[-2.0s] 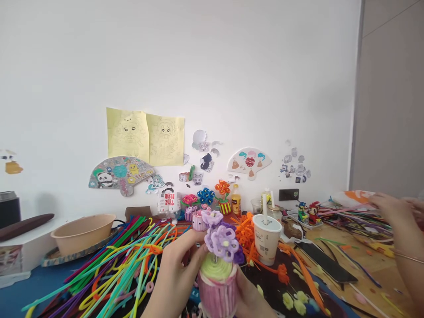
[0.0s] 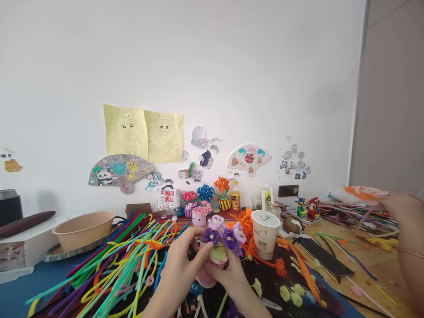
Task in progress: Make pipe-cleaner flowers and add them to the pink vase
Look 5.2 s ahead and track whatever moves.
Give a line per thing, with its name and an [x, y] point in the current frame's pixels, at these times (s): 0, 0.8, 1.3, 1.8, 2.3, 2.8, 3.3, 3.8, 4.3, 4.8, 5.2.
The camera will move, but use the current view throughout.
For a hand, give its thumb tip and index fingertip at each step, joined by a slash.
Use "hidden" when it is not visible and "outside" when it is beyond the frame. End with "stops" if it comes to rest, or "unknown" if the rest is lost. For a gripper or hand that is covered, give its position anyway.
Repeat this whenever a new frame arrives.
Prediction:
pink vase with purple pipe-cleaner flowers: [216, 254] [208, 257] [206, 258] [206, 261] [208, 260] [206, 259] [209, 253] [210, 255] stops
left hand: [211, 243]/[208, 237] [203, 234]/[193, 222] [206, 235]/[190, 220] [202, 233]/[186, 224] [203, 237]/[189, 218] [202, 237]/[186, 214] [200, 234]/[186, 217] [202, 234]/[193, 222] [206, 239]/[202, 246] stops
right hand: [203, 263]/[207, 245] [195, 275]/[202, 243] [201, 280]/[205, 241] [199, 285]/[203, 246] [203, 283]/[203, 246] [201, 282]/[205, 244] [202, 271]/[209, 242] [199, 273]/[207, 243] [203, 271]/[211, 246] [204, 271]/[212, 246] [206, 273]/[214, 246]

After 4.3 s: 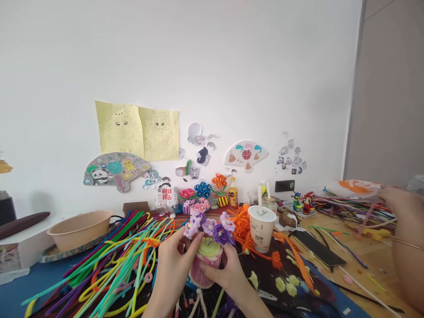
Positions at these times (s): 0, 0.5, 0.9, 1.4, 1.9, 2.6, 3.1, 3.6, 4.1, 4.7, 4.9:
left hand: [203, 236]/[199, 243] [202, 237]/[199, 246] [202, 237]/[200, 244] [203, 240]/[206, 241] [202, 241]/[205, 240] [203, 240]/[206, 245] [206, 240]/[208, 245] [206, 239]/[207, 243] [207, 243]/[208, 251] [207, 240]/[207, 242] [204, 240]/[204, 253]

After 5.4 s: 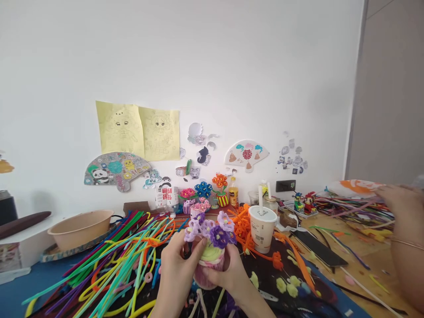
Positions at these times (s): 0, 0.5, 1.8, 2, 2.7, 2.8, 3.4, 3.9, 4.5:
pink vase with purple pipe-cleaner flowers: [210, 252] [209, 252] [215, 244] [215, 246] [213, 249] [214, 249] [213, 251] [205, 260] [215, 266]
left hand: [203, 239]/[201, 243] [202, 241]/[199, 250] [205, 249]/[206, 243] [199, 252]/[202, 252] [200, 248]/[200, 257] [201, 249]/[202, 257] [202, 247]/[200, 263] [177, 234]/[172, 245] [202, 245]/[206, 240]
right hand: [202, 272]/[212, 243] [202, 273]/[212, 243] [196, 269]/[208, 239] [198, 270]/[209, 237] [199, 266]/[210, 235] [200, 266]/[210, 235] [199, 264]/[210, 232] [208, 279]/[208, 234] [232, 284]/[211, 242]

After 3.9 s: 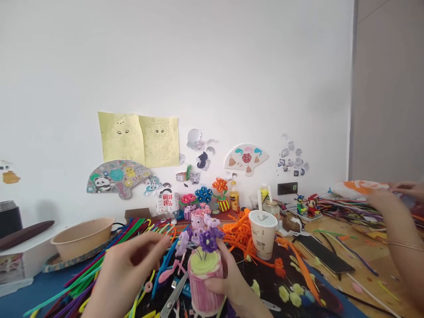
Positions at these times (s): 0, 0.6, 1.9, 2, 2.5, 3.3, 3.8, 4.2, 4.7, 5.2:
pink vase with purple pipe-cleaner flowers: [205, 269] [214, 274] [210, 257] [210, 257] [211, 256] [209, 255] [210, 256] [210, 255] [211, 254] [212, 246]
left hand: [175, 243]/[171, 254] [200, 253]/[205, 247] [197, 249]/[197, 251] [198, 249]/[198, 253] [201, 248]/[200, 255] [199, 247]/[194, 255] [204, 249]/[196, 263] [204, 248]/[200, 256] [203, 246]/[200, 251] [206, 248]/[197, 232]
right hand: [207, 288]/[207, 242] [231, 293]/[211, 250] [221, 246]/[200, 257] [221, 246]/[200, 259] [221, 245]/[199, 255] [218, 244]/[195, 254] [218, 245]/[197, 255] [218, 244]/[197, 254] [218, 242]/[197, 252] [228, 246]/[206, 239]

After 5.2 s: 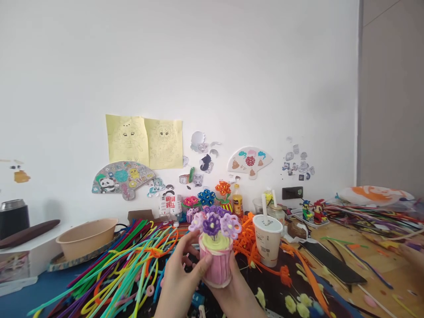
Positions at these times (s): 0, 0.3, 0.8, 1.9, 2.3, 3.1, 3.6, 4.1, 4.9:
pink vase with purple pipe-cleaner flowers: [215, 250] [210, 253] [208, 253] [207, 256] stops
left hand: [209, 252]/[200, 235] [200, 250]/[195, 246] [196, 256]/[201, 261] [197, 256]/[201, 258] [194, 265]/[200, 260] [196, 257]/[202, 255] [193, 259]/[199, 257] [198, 259]/[200, 262] [196, 261]/[197, 259]
right hand: [232, 251]/[209, 243] [211, 270]/[211, 242] [198, 283]/[208, 247] [195, 285]/[208, 246] [192, 294]/[206, 248] [195, 289]/[207, 246] [196, 289]/[209, 246] [197, 288]/[209, 245] [200, 286]/[210, 243]

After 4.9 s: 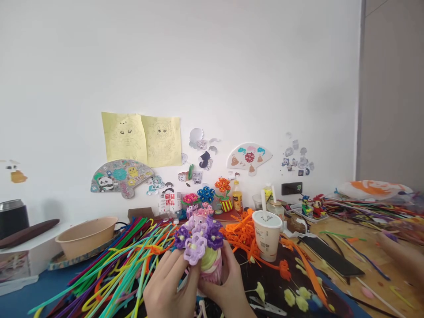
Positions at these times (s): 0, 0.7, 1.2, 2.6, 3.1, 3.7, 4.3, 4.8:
pink vase with purple pipe-cleaner flowers: [207, 254] [205, 253] [205, 254] [205, 259] [205, 257] [205, 255] [207, 257] [219, 253]
left hand: [195, 258]/[196, 256] [193, 251]/[194, 257] [194, 251]/[190, 269] [195, 256]/[199, 250] [191, 254]/[196, 263] [195, 252]/[195, 257] [193, 254]/[196, 266] [212, 268]/[202, 240]
right hand: [199, 282]/[210, 240] [196, 285]/[208, 242] [197, 287]/[208, 243] [196, 284]/[207, 245] [194, 287]/[208, 247] [195, 285]/[208, 243] [194, 281]/[213, 242] [203, 270]/[217, 238]

